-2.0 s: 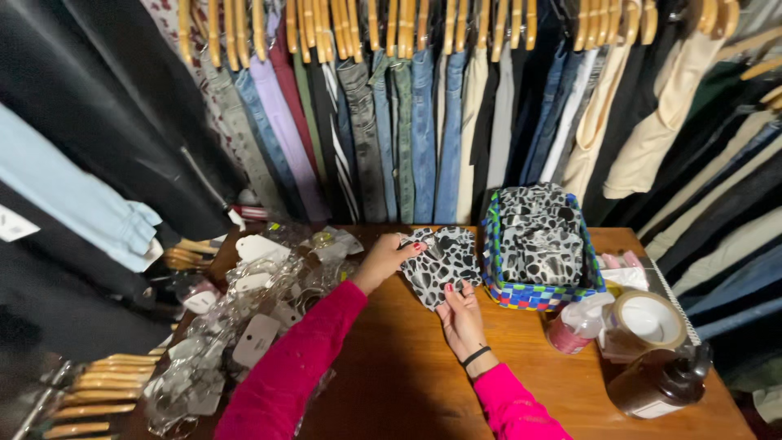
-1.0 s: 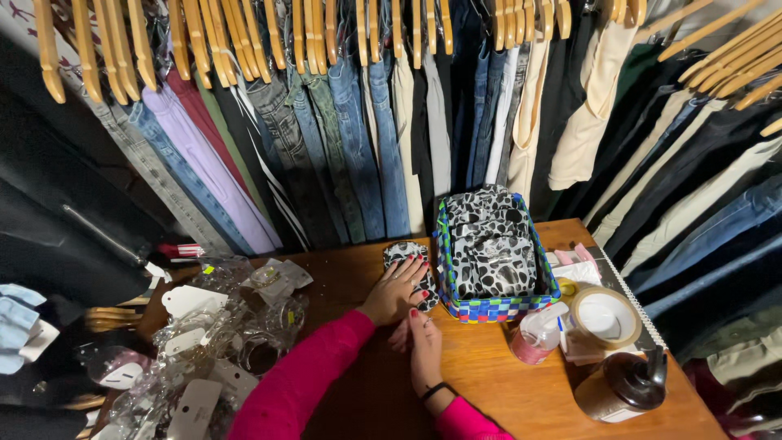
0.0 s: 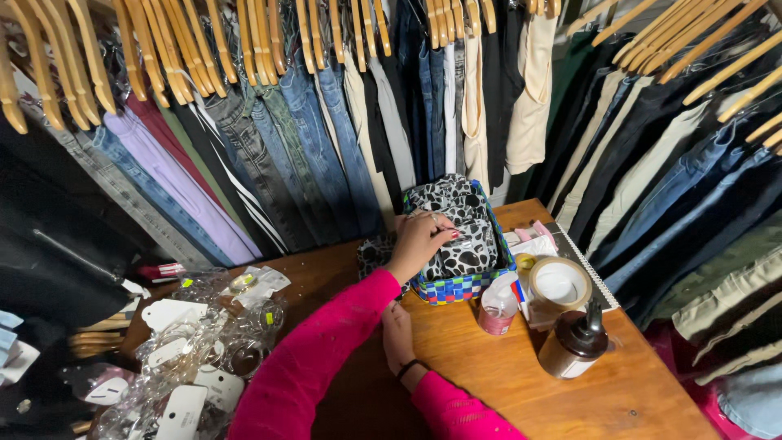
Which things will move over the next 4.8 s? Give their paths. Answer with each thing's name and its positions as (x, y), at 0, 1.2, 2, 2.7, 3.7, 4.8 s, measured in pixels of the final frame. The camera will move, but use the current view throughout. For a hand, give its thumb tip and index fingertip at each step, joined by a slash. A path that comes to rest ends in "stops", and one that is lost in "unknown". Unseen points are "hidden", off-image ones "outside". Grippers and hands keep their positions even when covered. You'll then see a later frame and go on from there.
black-and-white patterned bag: (462, 248) (314, 336) (312, 339) (307, 337) (313, 317) (325, 319)
left hand: (456, 231)/(455, 231) (282, 337)/(276, 333) (284, 338)/(283, 331) (279, 327)/(279, 320) (166, 330)/(172, 319) (307, 313)/(294, 299)
right hand: (381, 303)/(379, 312) (329, 350)/(329, 329) (329, 350)/(327, 331) (324, 346)/(320, 336) (345, 320)/(348, 322) (354, 321)/(358, 313)

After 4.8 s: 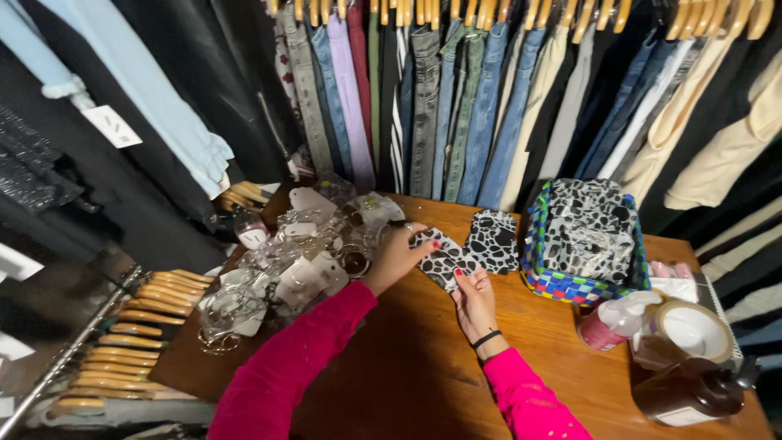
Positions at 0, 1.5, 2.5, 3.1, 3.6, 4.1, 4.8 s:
black-and-white patterned bag: (444, 258) (503, 246) hidden (492, 240) stops
black-and-white patterned bag: hidden (594, 247) (501, 250) (457, 277) (440, 288) (442, 289) (481, 290)
left hand: (439, 244)/(429, 229) (524, 216)/(536, 216) (503, 221)/(508, 217) (431, 283)/(432, 281) (410, 284)/(411, 298) (413, 297)/(415, 303) (383, 274)/(388, 271)
right hand: (461, 274)/(466, 269) (454, 282)/(458, 282) (494, 273)/(527, 259) (466, 295)/(473, 284) (451, 296)/(460, 275) (474, 283)/(475, 275) (517, 289)/(517, 287)

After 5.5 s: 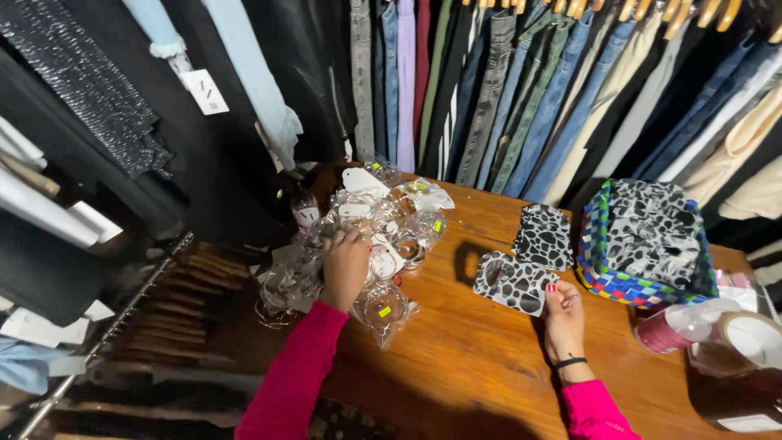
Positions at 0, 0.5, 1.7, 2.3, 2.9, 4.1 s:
black-and-white patterned bag: (513, 282) (535, 265) (552, 235) (552, 227) stops
black-and-white patterned bag: hidden hidden (648, 251) (648, 249) (656, 234) (512, 273)
left hand: (366, 252)/(370, 246) (524, 265)/(496, 233) (555, 262)/(567, 246) (629, 238)/(642, 224) (653, 217)/(651, 215) (500, 280)/(502, 276)
right hand: (552, 288)/(557, 284) (572, 284)/(586, 288) (554, 278)/(551, 269) (563, 280)/(555, 274) (558, 279)/(558, 269) (541, 282)/(537, 269)

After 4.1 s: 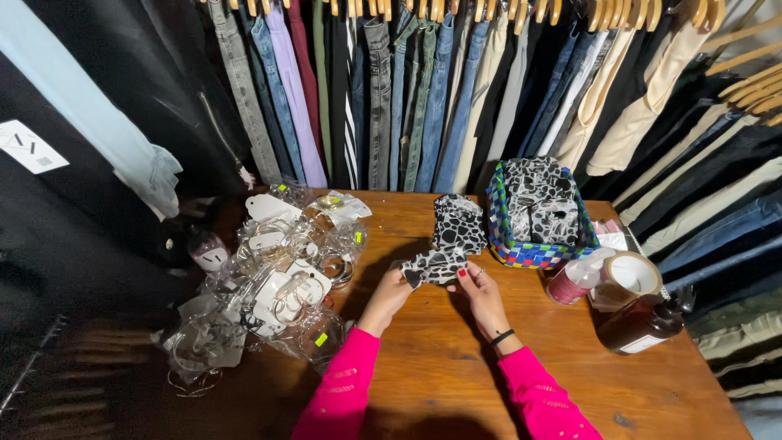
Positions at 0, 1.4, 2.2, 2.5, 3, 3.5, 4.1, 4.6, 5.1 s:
black-and-white patterned bag: (434, 265) (451, 246) (443, 242) (452, 227) (456, 224) stops
small jewelry packet with yellow sticker: hidden (408, 302) (411, 304) (411, 304) (411, 304) (404, 301) (415, 277) (397, 270) (257, 228)
left hand: (424, 274)/(426, 269) (396, 285)/(400, 283) (430, 229)/(426, 220) (442, 201)/(431, 199) (460, 229)/(470, 225) (442, 216)/(457, 216) (410, 283)/(405, 275) (389, 277)/(391, 271) (247, 234)/(263, 235)
right hand: (460, 267)/(455, 255) (473, 265)/(475, 260) (463, 257)/(477, 245) (467, 250)/(465, 246) (473, 254)/(468, 246) (409, 310)/(414, 288) (430, 276)/(421, 279) (416, 291)/(411, 280) (416, 291)/(410, 285)

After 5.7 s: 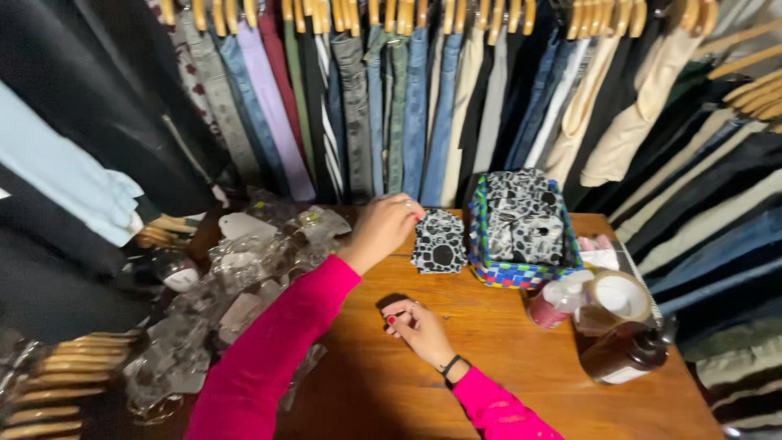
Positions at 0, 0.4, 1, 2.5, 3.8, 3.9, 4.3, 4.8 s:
black-and-white patterned bag: (528, 232) (528, 232) (539, 225) (408, 288) (401, 285) (401, 287) (399, 281) (392, 285)
left hand: (412, 214)/(422, 217) (534, 225)/(536, 206) (544, 210)/(546, 213) (387, 271)/(389, 272) (378, 270)/(372, 264) (377, 271)/(371, 269) (370, 265)/(366, 263) (364, 266)/(371, 269)
right hand: (393, 321)/(386, 314) (391, 315)/(391, 307) (395, 309)/(401, 285) (409, 292)/(412, 282) (407, 294)/(409, 282) stops

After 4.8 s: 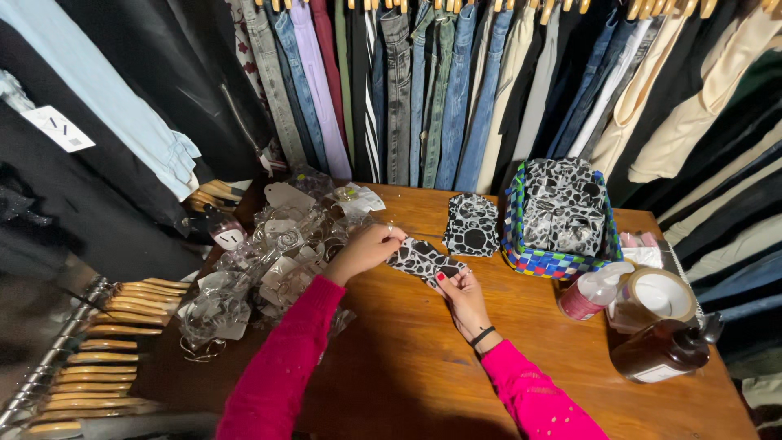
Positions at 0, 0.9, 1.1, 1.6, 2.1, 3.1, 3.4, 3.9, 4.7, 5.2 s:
black-and-white patterned bag: (425, 263) (422, 264) (422, 262) (425, 266) (424, 265) (421, 255) (422, 256) (441, 246) (479, 224) (473, 221)
left hand: (399, 242)/(406, 246) (395, 259)/(392, 254) (394, 248)/(398, 242) (404, 260)/(407, 256) (400, 256)/(413, 251) (259, 239)/(262, 236) (273, 243)/(274, 243) (433, 245)/(433, 249) (469, 219)/(465, 189) (494, 249)/(493, 217)
right hand: (435, 273)/(440, 262) (438, 274)/(441, 258) (439, 274)/(442, 260) (434, 276)/(441, 264) (437, 277)/(444, 275) (447, 268)/(450, 268) (446, 269)/(450, 270) (457, 267)/(459, 266) (448, 271)/(456, 278) (459, 266)/(467, 274)

